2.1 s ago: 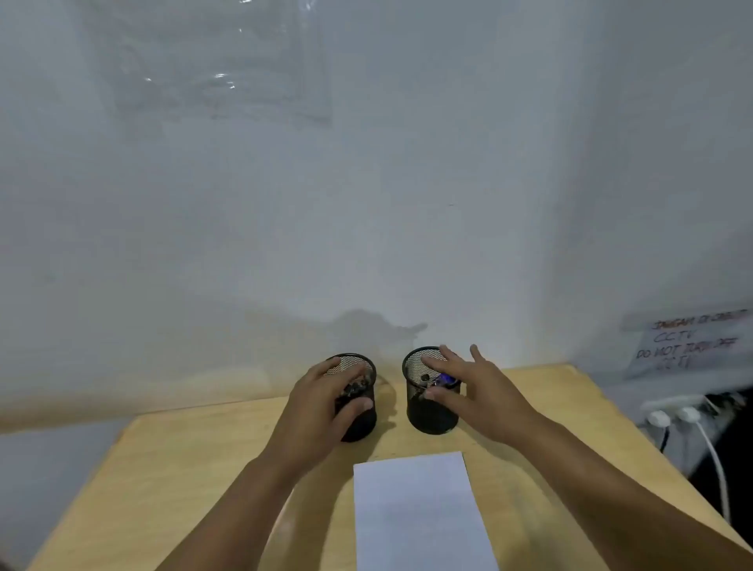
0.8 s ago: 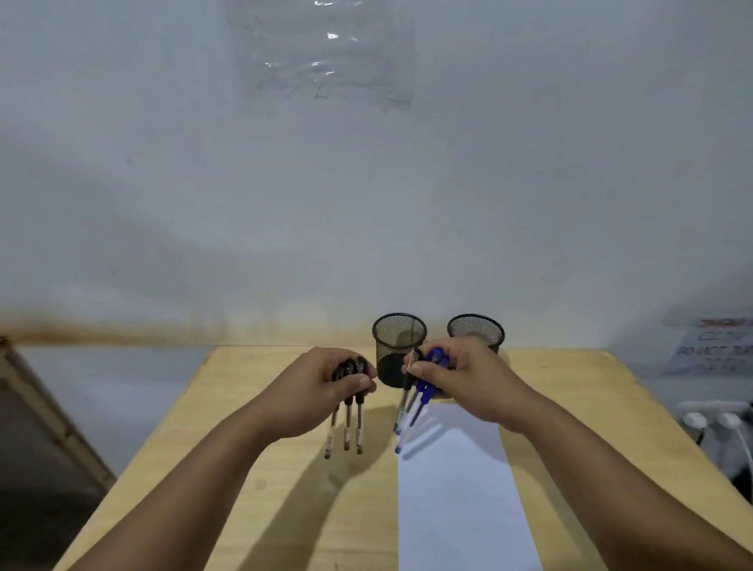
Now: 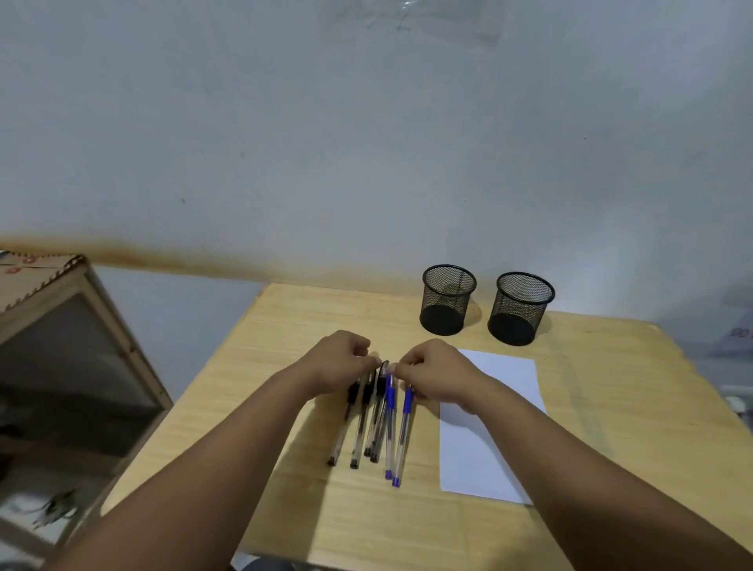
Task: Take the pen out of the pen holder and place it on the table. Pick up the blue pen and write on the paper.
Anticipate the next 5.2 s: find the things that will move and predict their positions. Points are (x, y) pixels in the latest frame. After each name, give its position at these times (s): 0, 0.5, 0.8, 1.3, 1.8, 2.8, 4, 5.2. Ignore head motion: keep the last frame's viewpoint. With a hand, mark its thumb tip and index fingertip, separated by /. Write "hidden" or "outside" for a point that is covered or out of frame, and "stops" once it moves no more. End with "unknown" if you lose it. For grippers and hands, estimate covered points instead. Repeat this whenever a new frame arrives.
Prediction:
blue pen: (405, 433) (409, 434) (422, 433) (468, 437) (507, 408) (507, 432) (521, 347) (502, 347)
blue pen: (389, 424) (400, 389) stops
black pen: (345, 419) (347, 396) (347, 393) (347, 398) stops
black pen: (362, 420) (370, 407) stops
blue pen cap: hidden (418, 387) (411, 387) (420, 396) (461, 394) (426, 368) (433, 371) (433, 371)
left hand: (382, 354)/(366, 363) (363, 407)/(357, 403) (362, 403)/(355, 388) (422, 402)/(431, 376) (468, 391)/(473, 388) (426, 371)/(425, 383) (474, 433)/(460, 386) (465, 449)/(449, 411)
right hand: (388, 363)/(399, 377) (410, 404)/(419, 400) (409, 411)/(420, 392) (450, 415)/(436, 411) (475, 397)/(478, 406) (504, 404)/(496, 387) (490, 342)/(480, 336) (465, 354)/(467, 353)

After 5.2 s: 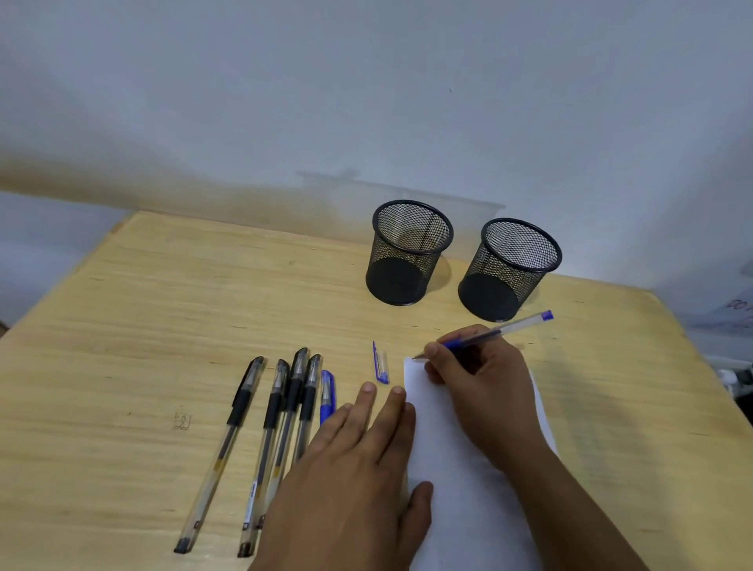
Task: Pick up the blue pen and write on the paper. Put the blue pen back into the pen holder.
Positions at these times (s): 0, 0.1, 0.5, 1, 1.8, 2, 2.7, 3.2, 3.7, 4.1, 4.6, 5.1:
blue pen: (485, 336) (485, 335) (478, 340) (477, 342) (478, 342) (480, 340) (484, 337) (483, 334) (483, 336) (507, 329) (535, 350) (573, 385)
left hand: (420, 491)/(400, 421) (419, 490)/(399, 420) (424, 463)/(400, 422) (424, 452)/(401, 428) (421, 489)/(400, 421) (420, 486)/(400, 417) (425, 484)/(403, 416) (424, 485)/(401, 418) (425, 486)/(402, 419) (435, 479)/(417, 403) (441, 486)/(400, 451) (388, 354)/(372, 366)
right hand: (430, 342)/(432, 341) (431, 343)/(433, 342) (423, 347)/(429, 347) (418, 350)/(425, 354) (422, 351)/(428, 352) (426, 348)/(430, 351) (429, 345)/(439, 346) (429, 350)/(439, 348) (428, 350)/(439, 347) (457, 336)/(459, 342) (480, 353)/(475, 355) (506, 387)/(505, 391)

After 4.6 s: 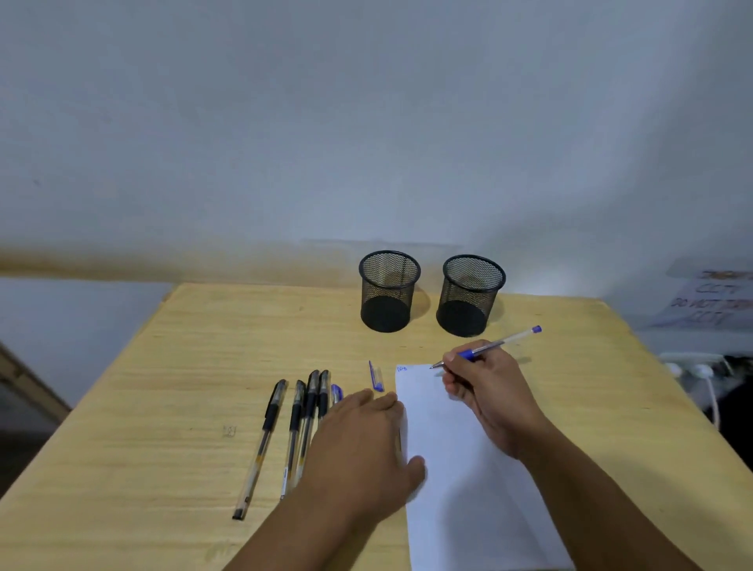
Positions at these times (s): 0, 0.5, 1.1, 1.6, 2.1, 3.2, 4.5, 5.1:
blue pen: (486, 348) (511, 368) (520, 366) (480, 394) (485, 408) (484, 461) (442, 279) (420, 283)
blue pen cap: (375, 377) (372, 370) (391, 384) (388, 419) (389, 426) (400, 456) hidden hidden
left hand: (423, 456)/(391, 436) (377, 366)/(367, 377) (388, 389)/(390, 388) (392, 433)/(389, 423) (393, 440)/(388, 428) (412, 466)/(409, 464) (398, 321)/(355, 281) (398, 302)/(372, 273)
right hand: (446, 356)/(443, 359) (463, 376)/(463, 379) (474, 368)/(470, 365) (433, 405)/(435, 401) (437, 418)/(439, 412) (443, 468)/(442, 454) (464, 285)/(453, 287) (406, 275)/(403, 265)

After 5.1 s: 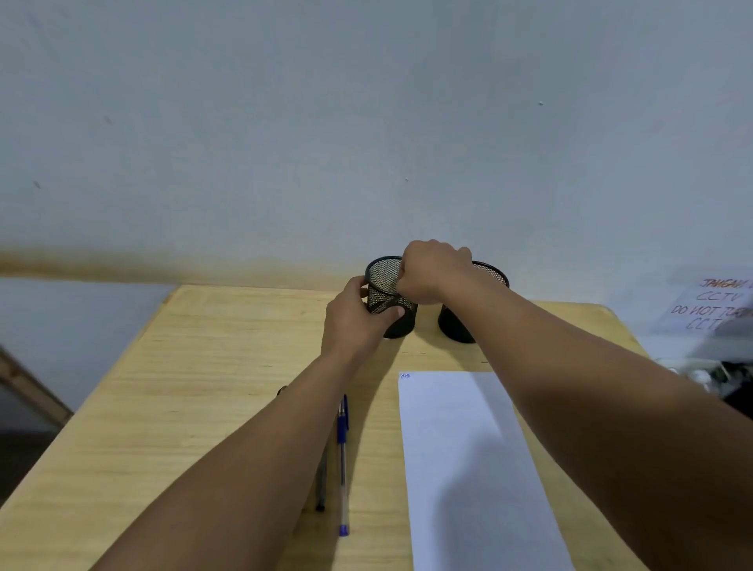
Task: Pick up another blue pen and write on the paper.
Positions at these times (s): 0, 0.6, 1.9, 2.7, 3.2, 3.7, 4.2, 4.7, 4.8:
blue pen: (424, 292) (405, 295) stops
blue pen: (344, 463) (344, 463) (447, 458) (491, 453) (495, 494) (480, 500) (493, 539) (503, 544) (497, 509)
blue pen cap: (344, 407) (344, 407) (444, 354) (432, 385) (385, 362) (369, 382) (367, 395) stops
left hand: (401, 309)/(374, 280) (347, 428)/(351, 389) (417, 493)/(428, 475) (437, 387)/(451, 392) (385, 355)/(384, 374) (383, 386)/(368, 388) (444, 493)/(416, 411) (447, 538)/(422, 441) (446, 537)/(422, 440)
right hand: (409, 283)/(406, 272) (398, 326)/(387, 322) (436, 380)/(432, 364) (448, 399)/(442, 409) (457, 410)/(437, 397) (467, 418)/(450, 396) (473, 451)/(454, 428) (490, 466)/(460, 442) (480, 464)/(464, 430)

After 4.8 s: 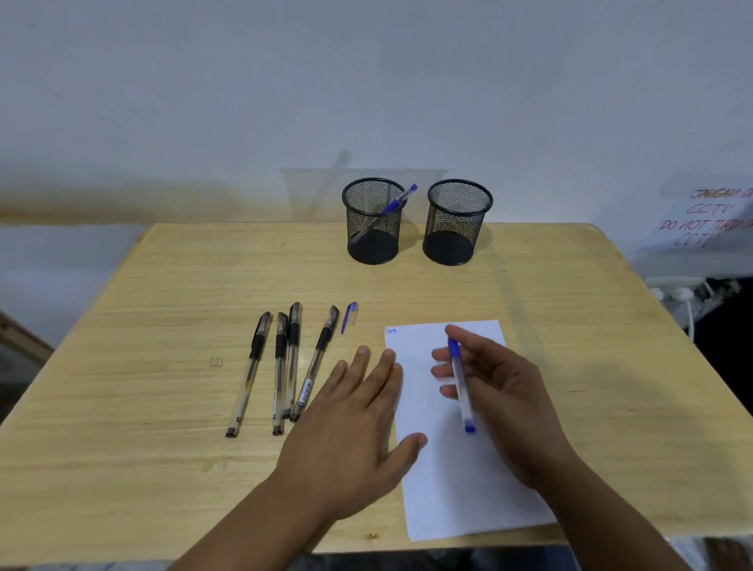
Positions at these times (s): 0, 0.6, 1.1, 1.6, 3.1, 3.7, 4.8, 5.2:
blue pen: (461, 384) (458, 309) (458, 309) (455, 305) (458, 305) (457, 305) (475, 302) (489, 317)
left hand: (424, 430)/(402, 350) (423, 433)/(397, 357) (424, 430)/(396, 340) (424, 428)/(397, 339) (424, 429)/(396, 339) (424, 427)/(396, 339) (429, 430)/(397, 334) (400, 362)/(390, 354)
right hand: (458, 368)/(442, 336) (420, 319)/(421, 314) (414, 321)/(424, 316) (409, 315)/(420, 321) (411, 317)/(423, 319) (411, 317)/(425, 317) (430, 310)/(441, 314) (438, 326)/(449, 329)

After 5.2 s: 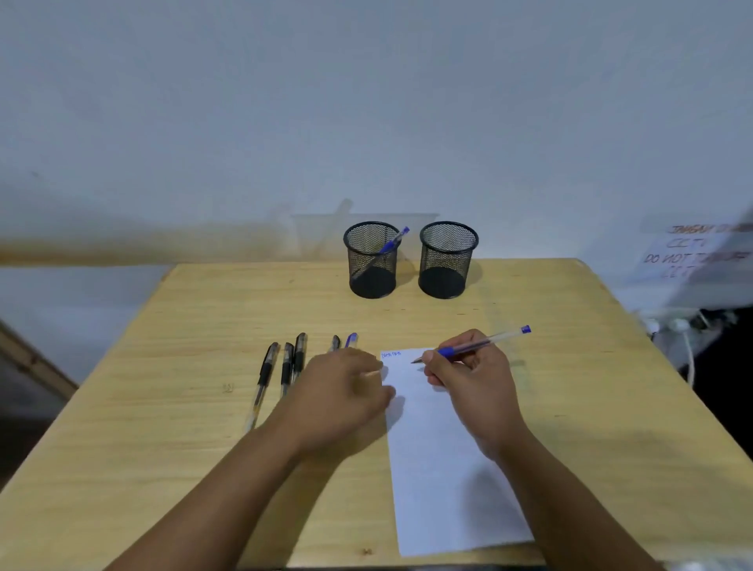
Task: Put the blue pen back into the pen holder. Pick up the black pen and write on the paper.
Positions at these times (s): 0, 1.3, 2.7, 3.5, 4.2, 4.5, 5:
blue pen: (473, 345) (455, 342) (439, 257) (405, 250) (384, 245) stops
black pen: (334, 346) (334, 346) (334, 346) (334, 346) (334, 346) (326, 389) (339, 368)
blue pen cap: (351, 340) (357, 335) (394, 284) hidden hidden hidden hidden
left hand: (393, 386)/(385, 380) (340, 326)/(344, 334) (362, 290)/(362, 292) (378, 277)/(358, 253) (334, 364)/(330, 341) (362, 440)/(353, 407) (365, 430)/(366, 406)
right hand: (427, 353)/(438, 356) (409, 345)/(415, 332) (412, 269)/(420, 264) (384, 240)/(375, 235) (332, 308)/(329, 304) (299, 356)/(320, 344) (339, 326)/(335, 324)

